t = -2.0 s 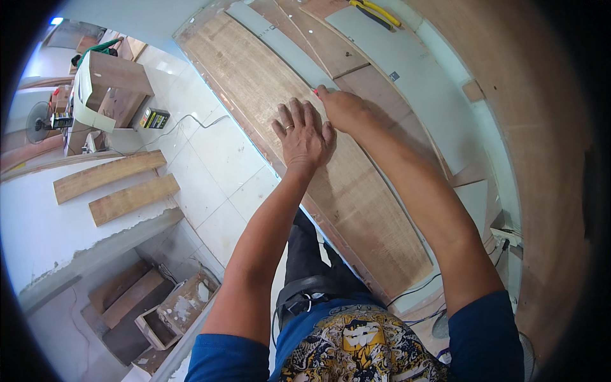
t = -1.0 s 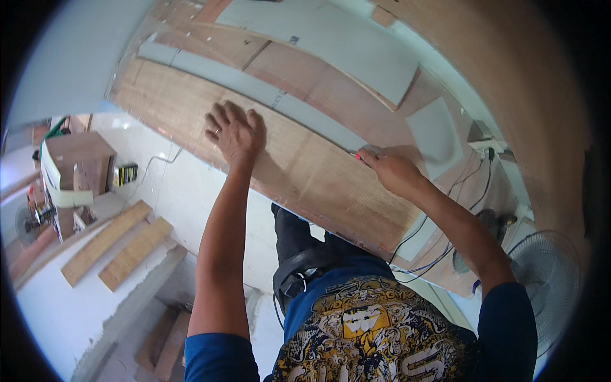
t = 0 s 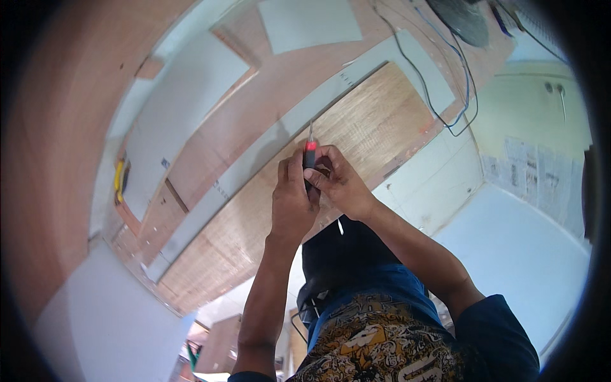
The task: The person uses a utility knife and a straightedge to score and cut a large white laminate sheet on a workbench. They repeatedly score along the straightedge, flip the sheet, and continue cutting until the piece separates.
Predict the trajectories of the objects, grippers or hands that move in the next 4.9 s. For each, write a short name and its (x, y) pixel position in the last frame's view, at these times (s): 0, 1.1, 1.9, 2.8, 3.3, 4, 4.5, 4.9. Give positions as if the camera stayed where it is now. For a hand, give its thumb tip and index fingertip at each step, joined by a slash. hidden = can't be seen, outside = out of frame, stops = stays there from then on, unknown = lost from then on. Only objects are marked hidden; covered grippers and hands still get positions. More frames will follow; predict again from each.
red and black utility knife: (310, 158) (397, 55) (350, 93) (215, 209) (225, 210) (172, 263) (303, 126) (387, 68)
left hand: (315, 183)/(301, 148) (366, 77)/(369, 63) (313, 124)/(322, 104) (223, 189)/(233, 160) (240, 193)/(248, 168) (174, 265)/(177, 246) (297, 126)/(305, 96) (358, 76)/(363, 57)
right hand: (309, 168)/(307, 153) (334, 123)/(353, 100) (339, 118)/(356, 98) (309, 148)/(324, 127) (267, 190)/(279, 171) (267, 187)/(281, 169) (284, 180)/(298, 158) (327, 130)/(352, 108)

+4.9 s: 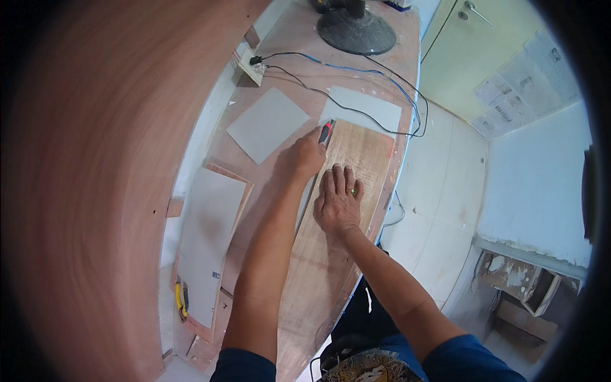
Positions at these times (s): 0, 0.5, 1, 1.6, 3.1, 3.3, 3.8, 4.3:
red and black utility knife: (326, 133) (331, 128) (292, 238) (245, 300) (243, 295) stops
long plywood straightedge plank: (323, 246) (323, 246) (323, 246) (323, 246) (317, 283) (295, 270) (207, 235) (205, 252)
left hand: (320, 146)/(316, 129) (324, 144)/(322, 132) (286, 259)/(283, 240) (254, 310)/(238, 295) (303, 359)/(304, 354) (289, 356)/(286, 352) (211, 328)/(210, 321) (292, 352)/(296, 348)
right hand: (322, 199)/(330, 172) (320, 198)/(329, 171) (322, 194)/(329, 169) (307, 241)/(288, 214) (387, 215)/(379, 211) (369, 178)/(358, 174) (236, 167)/(237, 165) (274, 221)/(263, 205)

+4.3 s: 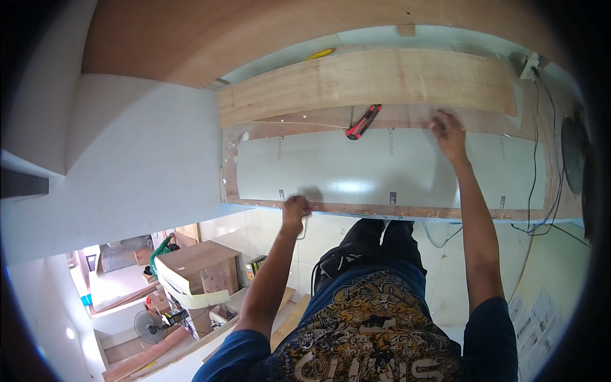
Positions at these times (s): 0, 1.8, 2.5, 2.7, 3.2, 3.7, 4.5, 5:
large white laminate sheet: (382, 167) (351, 185) (352, 180) (355, 182) (317, 178) (346, 215) (370, 223) (374, 223)
left hand: (307, 193)/(310, 194) (343, 198)/(346, 207) (343, 201)/(352, 206) (344, 201)/(352, 205) (331, 210)/(340, 214) (330, 223)/(341, 216) (347, 249)/(347, 241) (321, 226)/(328, 226)
right hand: (435, 126)/(442, 112) (389, 156)/(388, 133) (391, 179)/(388, 145) (389, 172)/(388, 145) (380, 161)/(377, 140) (386, 242)/(379, 232) (433, 257)/(422, 245) (471, 213)/(468, 204)

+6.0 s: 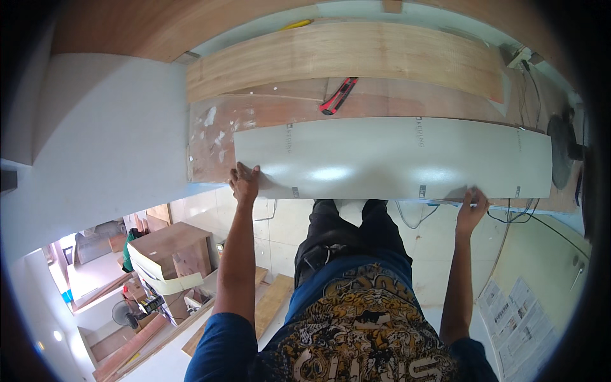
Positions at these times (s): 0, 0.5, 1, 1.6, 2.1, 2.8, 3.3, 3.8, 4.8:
red and black utility knife: (338, 96) (338, 96) (338, 96) (352, 94) (376, 119) (429, 136) (487, 137) (488, 141) (483, 139)
large white laminate sheet: (387, 158) (379, 160) (360, 153) (405, 147) (434, 154) (413, 163) stops
left hand: (258, 168)/(238, 162) (259, 165)/(252, 155) (278, 126)/(277, 116) (346, 105)/(352, 85) (365, 133)/(377, 115) (415, 138)/(428, 125) (474, 136)/(482, 128) (474, 136)/(483, 129) (471, 133)/(479, 126)
right hand: (466, 189)/(476, 185) (467, 191)/(475, 204) (400, 163)/(420, 153) (416, 155)/(429, 147) (514, 184)/(514, 198) (470, 172)/(483, 172) (465, 159)/(480, 156) stops

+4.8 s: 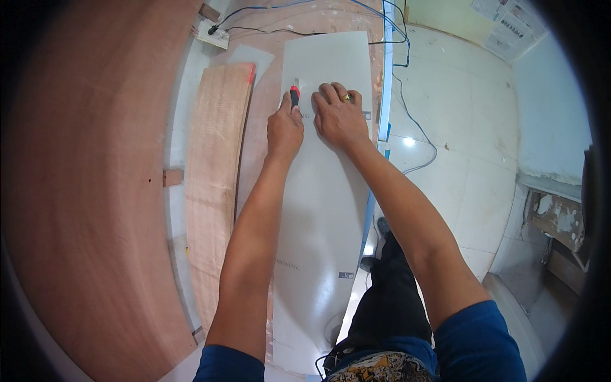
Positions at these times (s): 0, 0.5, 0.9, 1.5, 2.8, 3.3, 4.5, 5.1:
red and black utility knife: (295, 96) (295, 98) (297, 97) (295, 98) (293, 102) (292, 105) (298, 107) (292, 124)
left hand: (296, 109)/(289, 95) (297, 109)/(288, 94) (299, 109)/(289, 93) (298, 110)/(288, 93) (290, 110)/(286, 98) (290, 111)/(288, 99) (298, 123)/(291, 109) (292, 139)/(285, 120)

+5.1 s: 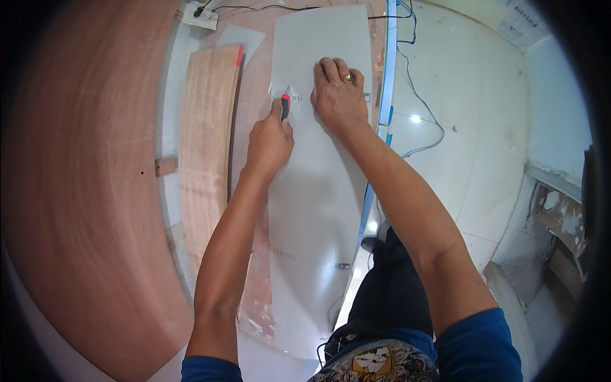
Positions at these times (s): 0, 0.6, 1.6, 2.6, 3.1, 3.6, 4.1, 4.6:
red and black utility knife: (284, 106) (285, 125) (285, 140) (285, 175) (285, 184) (239, 239) (280, 204) (289, 152)
large white laminate sheet: (318, 183) (318, 183) (318, 183) (318, 183) (318, 183) (318, 183) (343, 177) (346, 182)
left hand: (285, 122)/(277, 102) (284, 144)/(275, 123) (282, 157)/(285, 155) (284, 192)/(279, 171) (285, 200)/(280, 181) (248, 249)/(239, 228) (286, 214)/(270, 196) (293, 167)/(280, 147)
right hand: (320, 85)/(321, 66) (320, 86)/(320, 65) (334, 89)/(331, 73) (321, 143)/(321, 115) (323, 142)/(324, 115) (314, 151)/(318, 121) (353, 172)/(380, 146) (344, 171)/(369, 154)

